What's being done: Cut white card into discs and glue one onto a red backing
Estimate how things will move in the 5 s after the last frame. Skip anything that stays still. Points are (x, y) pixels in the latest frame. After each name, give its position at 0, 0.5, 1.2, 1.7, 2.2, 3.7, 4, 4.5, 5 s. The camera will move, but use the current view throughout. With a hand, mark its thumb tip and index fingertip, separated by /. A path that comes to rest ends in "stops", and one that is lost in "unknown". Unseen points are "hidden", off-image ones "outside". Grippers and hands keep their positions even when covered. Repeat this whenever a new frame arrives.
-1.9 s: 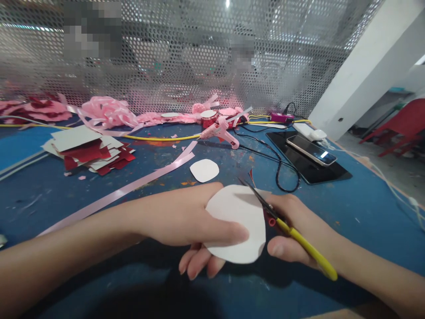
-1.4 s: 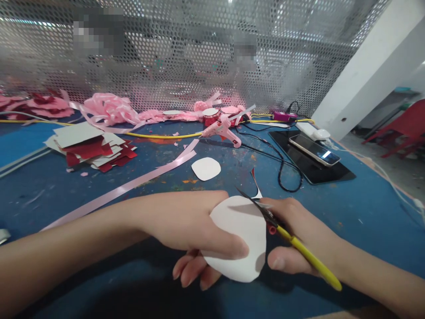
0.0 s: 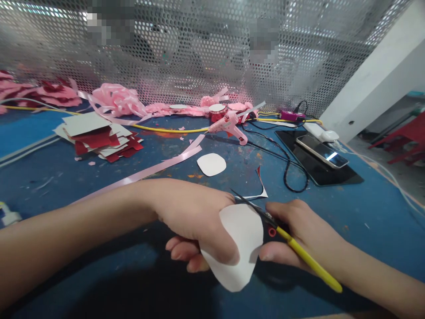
red and yellow scissors: (279, 229) (297, 166) (302, 162) (299, 162) (299, 161) (302, 168) (300, 165) (293, 163) (298, 167)
round white card disc: (234, 245) (201, 167) stops
squarish white card disc with red back: (212, 164) (212, 164) (212, 164) (212, 164) (212, 164) (212, 164) (212, 164) (208, 162) (203, 156)
long red and white card offcut: (262, 192) (262, 192) (271, 198) (268, 198) (276, 195) hidden hidden hidden hidden
red card corner offcut: hidden (241, 231) (246, 224) (243, 228) (261, 220) hidden hidden hidden hidden
left hand: (234, 262)/(204, 272) (211, 159)/(195, 160) (249, 221)/(243, 224) (244, 220)/(236, 222) (253, 196)/(248, 202) (356, 312)/outside (229, 183)/(238, 176) (198, 153)/(197, 152) (201, 155)/(202, 148)
right hand: (257, 257)/(278, 238) (292, 155)/(293, 183) (300, 143)/(298, 173) (299, 142)/(297, 173) (291, 144)/(296, 174) (299, 149)/(300, 179) (298, 148)/(298, 178) (267, 169)/(275, 173) (278, 169)/(274, 171)

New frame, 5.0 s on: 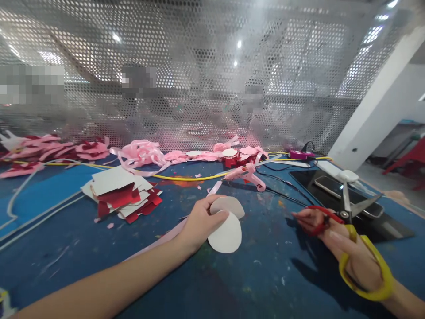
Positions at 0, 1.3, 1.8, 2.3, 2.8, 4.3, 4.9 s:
red and yellow scissors: (348, 229) (332, 233) (271, 232) (262, 225) (266, 226) (279, 236) (278, 240)
round white card disc: (225, 235) (225, 235) (222, 213) (231, 215) (233, 216) (237, 225) (238, 235)
squarish white card disc with red back: (228, 207) (242, 244) stops
left hand: (232, 213)/(230, 201) (246, 238)/(230, 244) (227, 207)/(214, 196) (232, 207)/(228, 211) (235, 210)/(229, 212) (251, 234)/(250, 244) (246, 231)/(248, 235)
right hand: (323, 230)/(315, 230) (318, 238)/(311, 228) (253, 242)/(266, 229) (247, 237)/(260, 220) (244, 248)/(266, 224) (260, 258)/(281, 242) (258, 271)/(276, 242)

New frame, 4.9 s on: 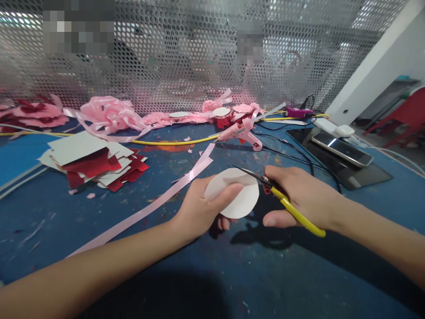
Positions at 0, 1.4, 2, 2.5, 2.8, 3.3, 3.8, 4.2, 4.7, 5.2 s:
red and yellow scissors: (276, 191) (276, 194) (278, 177) (277, 178) (276, 178) (270, 188) (270, 192) (274, 194) (273, 202) (276, 203)
round white card disc: (233, 192) (236, 199) (236, 178) (242, 172) (233, 166) (227, 179) (229, 184) (227, 184) (233, 200) (232, 201)
left hand: (243, 185)/(244, 190) (249, 192)/(249, 193) (238, 177)/(234, 168) (235, 178)/(227, 171) (235, 175)/(234, 159) (244, 186)/(237, 170) (248, 190)/(243, 175) (240, 182)/(244, 187) (253, 197)/(253, 196) (250, 200)/(249, 196)
right hand: (256, 220)/(272, 194) (256, 208)/(275, 193) (258, 187)/(276, 184) (258, 188)/(274, 184) (256, 189)/(273, 184) (249, 203)/(268, 187) (246, 208)/(271, 192) (251, 207)/(276, 194) (250, 229)/(273, 202) (254, 223)/(280, 201)

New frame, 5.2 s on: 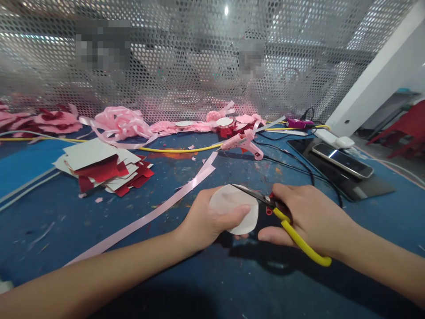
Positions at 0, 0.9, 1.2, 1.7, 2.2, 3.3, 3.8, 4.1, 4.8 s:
red and yellow scissors: (278, 213) (274, 225) (283, 195) (280, 198) (283, 198) (279, 204) (278, 211) stops
round white card disc: (234, 209) (251, 247) (242, 205) (240, 197) (235, 191) (235, 198) (235, 200) (236, 203) (241, 214)
left hand: (252, 209)/(251, 205) (258, 253)/(263, 244) (255, 207)/(249, 196) (251, 198)/(248, 190) (243, 189)/(238, 190) (242, 188)/(251, 187) (246, 193)/(248, 203) (246, 196)/(247, 201) (253, 207)/(254, 211)
right hand: (255, 232)/(281, 211) (265, 230)/(280, 215) (262, 209)/(282, 194) (259, 212)/(278, 195) (258, 204)/(282, 200) (255, 218)/(279, 202) (254, 225)/(277, 210) (255, 223)/(281, 209) (258, 233)/(280, 209)

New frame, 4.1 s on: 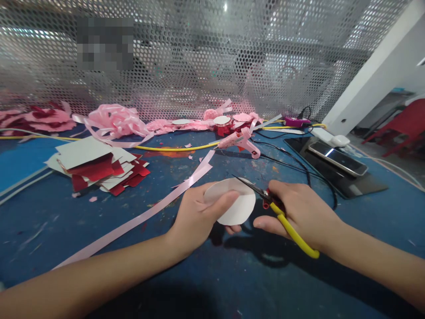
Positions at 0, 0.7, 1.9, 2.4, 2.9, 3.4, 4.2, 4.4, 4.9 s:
red and yellow scissors: (275, 208) (276, 210) (276, 214) (272, 207) (272, 211) (276, 210) (276, 212) (275, 217) (296, 182)
round white card disc: (231, 201) (236, 212) (238, 216) (233, 203) (234, 212) (232, 213) (234, 220) (240, 238) (215, 175)
thin curved card sliver: hidden hidden (263, 188) (267, 192) (260, 185) (262, 179) (269, 179) (259, 192) (233, 225)
left hand: (241, 194)/(242, 199) (248, 206)/(249, 209) (248, 212)/(254, 212) (245, 194)/(249, 197) (248, 203)/(249, 205) (247, 205)/(247, 209) (250, 214)/(249, 217) (253, 229)/(253, 229) (218, 169)/(214, 166)
right hand: (249, 221)/(276, 207) (253, 231)/(275, 207) (253, 227)/(275, 207) (248, 225)/(270, 205) (249, 229)/(266, 210) (252, 224)/(277, 208) (254, 230)/(277, 212) (256, 242)/(275, 213) (293, 181)/(306, 182)

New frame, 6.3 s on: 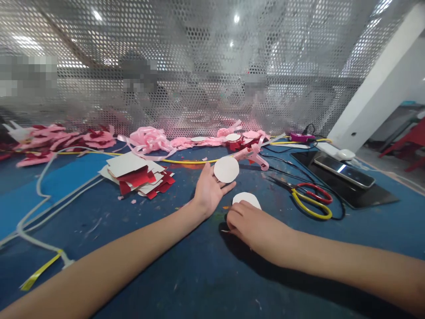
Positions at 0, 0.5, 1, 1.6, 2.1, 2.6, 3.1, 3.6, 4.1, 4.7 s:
red and yellow scissors: (302, 193) (302, 193) (302, 193) (302, 193) (302, 193) (302, 193) (302, 193) (304, 193) (308, 201) (312, 212)
round white card disc: (226, 169) (231, 173) (233, 181) (230, 181) stops
squarish white card disc with red back: (246, 201) (246, 201) (246, 201) (252, 205) (249, 195) (247, 191) (245, 196) (246, 194) (250, 198) (256, 207)
left hand: (208, 161)/(225, 161) (229, 171)/(231, 165) (228, 187)/(227, 160) (254, 206)/(256, 199) (260, 208)/(258, 200) (249, 201)/(257, 194) (241, 208)/(255, 201) (256, 192)/(250, 186) (263, 206)/(253, 207) (268, 210)/(258, 178)
right hand: (236, 232)/(235, 235) (307, 238)/(306, 241) unknown

